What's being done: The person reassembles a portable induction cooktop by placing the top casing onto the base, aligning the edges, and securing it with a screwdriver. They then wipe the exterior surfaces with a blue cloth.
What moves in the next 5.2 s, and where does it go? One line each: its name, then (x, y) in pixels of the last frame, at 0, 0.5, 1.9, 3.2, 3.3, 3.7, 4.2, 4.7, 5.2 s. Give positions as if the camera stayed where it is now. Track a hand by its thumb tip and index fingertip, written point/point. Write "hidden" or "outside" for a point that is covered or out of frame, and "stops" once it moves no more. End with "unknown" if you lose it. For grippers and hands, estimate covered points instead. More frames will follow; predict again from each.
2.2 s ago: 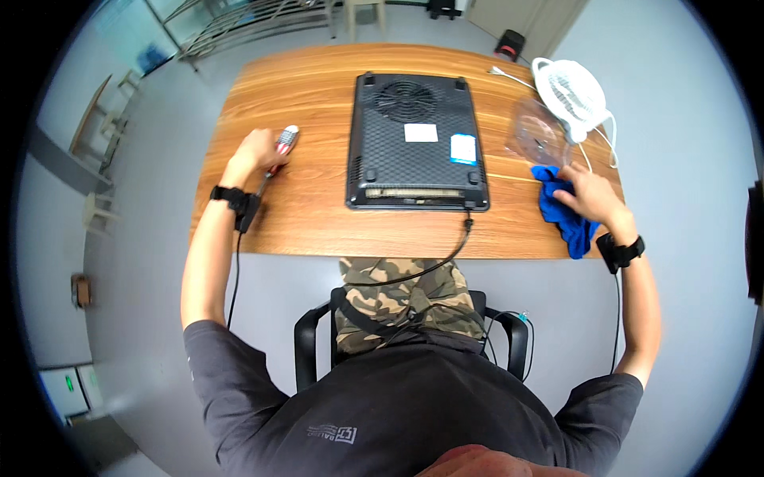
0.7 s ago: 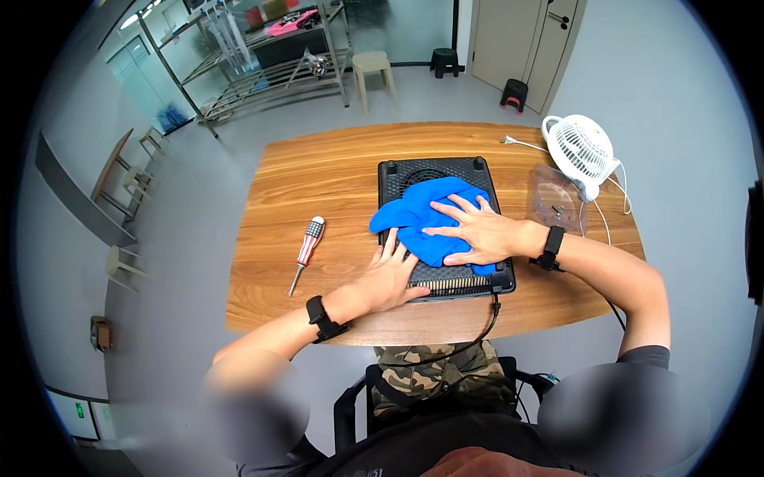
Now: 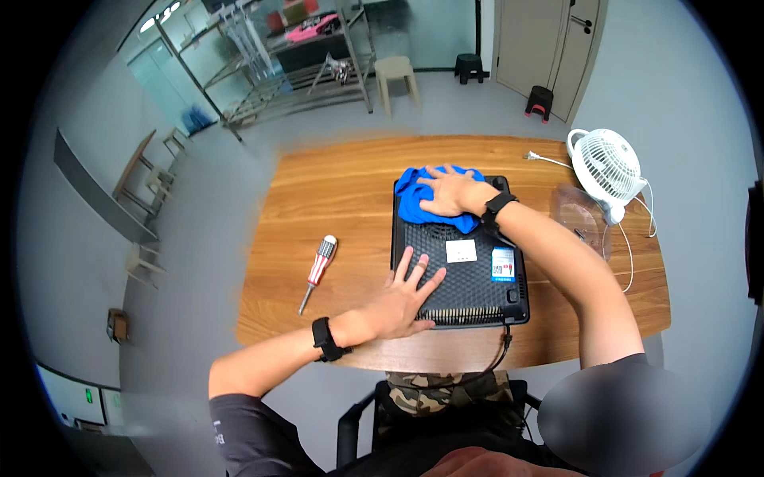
blue cloth: (434, 198) (431, 197) (481, 247) (452, 294) (454, 298) (501, 289) (489, 218) (509, 278) (445, 196)
left hand: (433, 324)/(441, 271) (435, 321)/(448, 259) (438, 317)/(434, 248) (424, 319)/(409, 247) (423, 319)/(409, 246) (419, 316)/(396, 242) (419, 318)/(418, 246) (416, 323)/(423, 251) (419, 317)/(435, 288)
right hand: (422, 206)/(421, 181) (425, 204)/(424, 180) (480, 278)/(472, 246) (461, 318)/(431, 290) (463, 324)/(433, 299) (517, 284)/(501, 255) (488, 206)/(506, 190) (514, 279)/(527, 259) (446, 201)/(430, 181)

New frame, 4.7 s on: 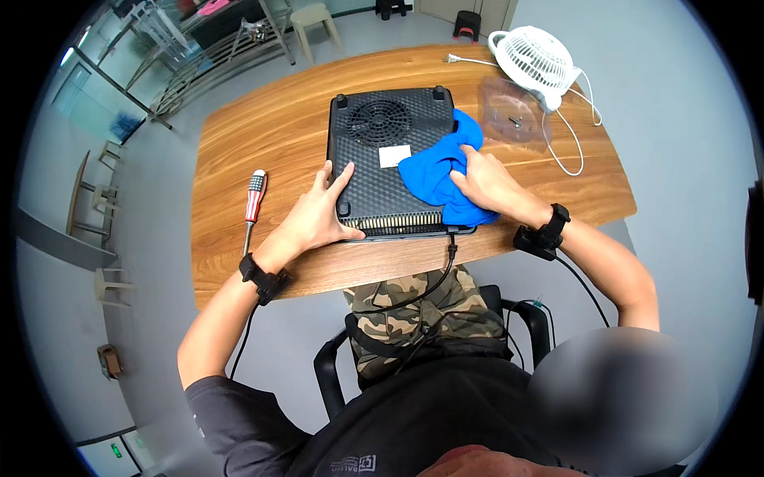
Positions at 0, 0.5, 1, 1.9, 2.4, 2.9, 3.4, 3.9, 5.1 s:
blue cloth: (448, 174) (359, 103) (325, 157) (319, 203) (359, 220) (385, 228) (462, 168) (519, 181) (517, 190)
left hand: (360, 239)/(351, 163) (362, 232)/(370, 196) (373, 224)/(380, 200) (376, 232)/(385, 206) (366, 163)/(355, 166) (359, 183)/(366, 167) (371, 192)/(374, 167) (449, 231)/(460, 185) (447, 228)/(459, 199)
right hand: (453, 173)/(464, 153) (363, 108)/(344, 92) (334, 166)/(323, 163) (338, 207)/(321, 210) (370, 251)/(370, 242) (425, 252)/(425, 245) (490, 169)/(483, 151) (538, 206)/(526, 179) (435, 111)/(444, 133)

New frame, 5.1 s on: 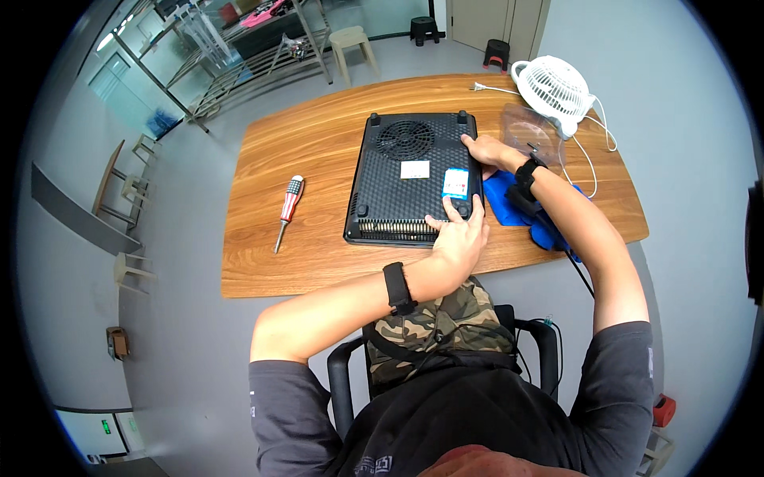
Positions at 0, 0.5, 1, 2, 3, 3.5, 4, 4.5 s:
black induction cooktop: (415, 176) (410, 170) (392, 150) (294, 160) (370, 149) (399, 161) stops
blue cloth: (532, 210) (532, 210) (532, 210) (532, 210) (532, 210) (532, 210) (532, 202) (526, 162)
left hand: (465, 242)/(478, 216) (463, 252)/(466, 201) (451, 176)/(422, 114) (252, 160)/(252, 143) (317, 168)/(324, 154) (349, 186)/(352, 176) (352, 190)/(346, 191) (355, 188)/(343, 204)
right hand: (461, 135)/(469, 156) (445, 122)/(460, 143) (423, 85)/(438, 111) (351, 148)/(361, 171) (422, 116)/(441, 131) (446, 138)/(469, 151) (516, 205)/(512, 173) (520, 137)/(510, 123)

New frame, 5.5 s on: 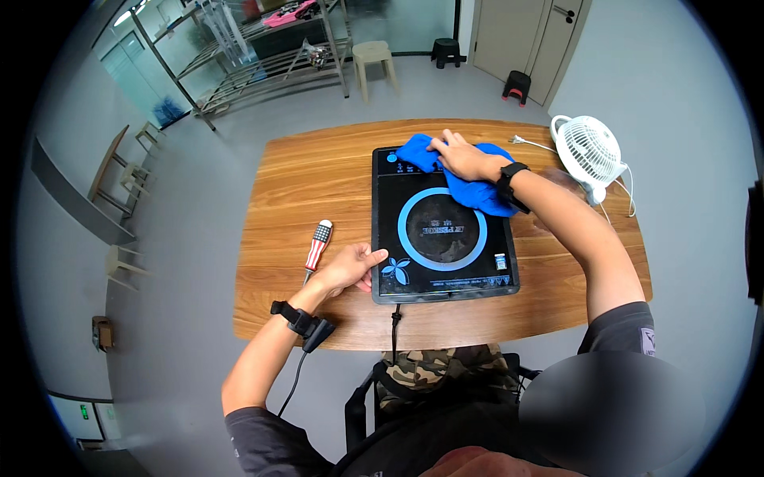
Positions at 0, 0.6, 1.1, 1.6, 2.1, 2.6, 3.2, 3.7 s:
blue cloth: (466, 173) (476, 182) (429, 176) (409, 206) (417, 228) (497, 290) (548, 282) (547, 283)
left hand: (386, 249)/(377, 266) (391, 247)/(381, 263) (392, 248)/(378, 264) (389, 248)/(377, 262) (385, 300)/(361, 249) (382, 297)/(363, 254) (321, 241)/(308, 244) (324, 240)/(309, 235)
right hand: (440, 159)/(430, 148) (482, 200)/(469, 166) (418, 175)/(404, 163) (403, 213)/(377, 179) (416, 240)/(372, 238) (504, 293)/(478, 306) (551, 276)/(532, 264) (537, 272)/(527, 251)

